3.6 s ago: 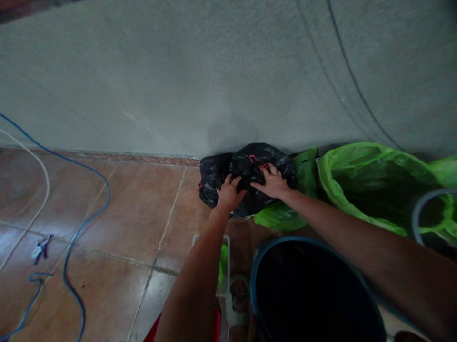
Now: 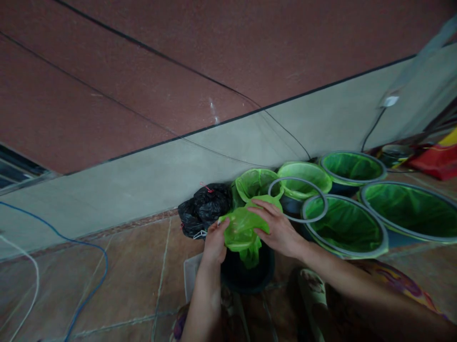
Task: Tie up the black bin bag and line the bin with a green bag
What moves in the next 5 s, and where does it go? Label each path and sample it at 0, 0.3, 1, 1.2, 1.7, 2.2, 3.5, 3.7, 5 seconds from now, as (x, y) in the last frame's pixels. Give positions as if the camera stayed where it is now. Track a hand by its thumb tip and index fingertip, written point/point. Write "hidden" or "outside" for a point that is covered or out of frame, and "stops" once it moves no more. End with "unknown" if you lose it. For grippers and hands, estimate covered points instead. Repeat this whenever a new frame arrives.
green bin bag: (244, 231) (245, 227) (249, 203) (259, 206) (252, 228) (248, 222) (288, 228) stops
left hand: (233, 218)/(233, 219) (213, 215)/(210, 220) (278, 245)/(260, 222) (268, 239)/(258, 221) (214, 218)/(215, 217) (199, 215)/(201, 218) (243, 233)/(244, 241) (237, 231)/(240, 235) (223, 229)/(224, 231)
right hand: (256, 232)/(245, 214) (278, 211)/(267, 209) (266, 196)/(271, 199) (264, 197)/(268, 198) (286, 179)/(285, 184) (283, 184)/(284, 188) (309, 166)/(310, 166) (317, 167)/(318, 167) unknown

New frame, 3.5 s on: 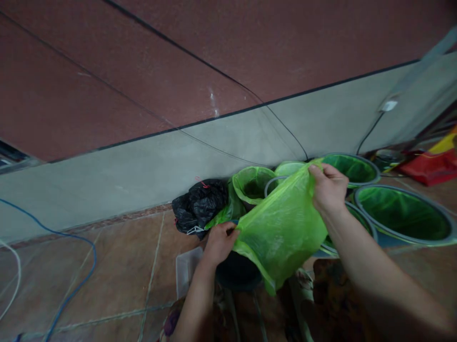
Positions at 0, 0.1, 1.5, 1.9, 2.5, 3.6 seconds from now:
green bin bag: (284, 228) (286, 226) (282, 226) (269, 227) (254, 230) (269, 222)
left hand: (238, 231)/(239, 239) (233, 229)/(235, 234) (218, 227)/(219, 229) (209, 216)/(207, 219) (200, 215)/(201, 211) (228, 235)/(232, 235)

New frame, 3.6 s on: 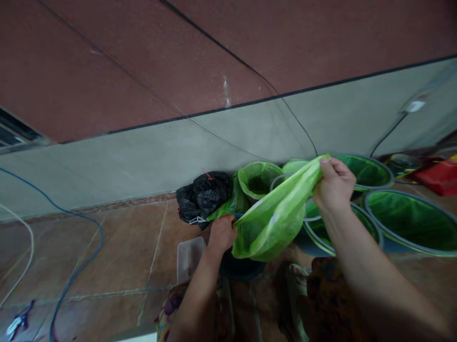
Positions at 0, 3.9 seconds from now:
green bin bag: (275, 217) (232, 247)
left hand: (231, 227)/(236, 227) (209, 248)/(215, 229)
right hand: (322, 160)/(323, 162) (244, 256)/(242, 256)

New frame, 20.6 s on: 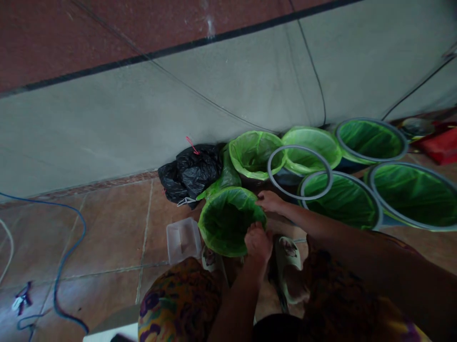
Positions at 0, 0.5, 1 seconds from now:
left hand: (268, 232)/(262, 228) (258, 235)/(258, 234) (223, 200)/(221, 194)
right hand: (256, 204)/(257, 201) (251, 205)/(257, 204) (243, 189)/(244, 188)

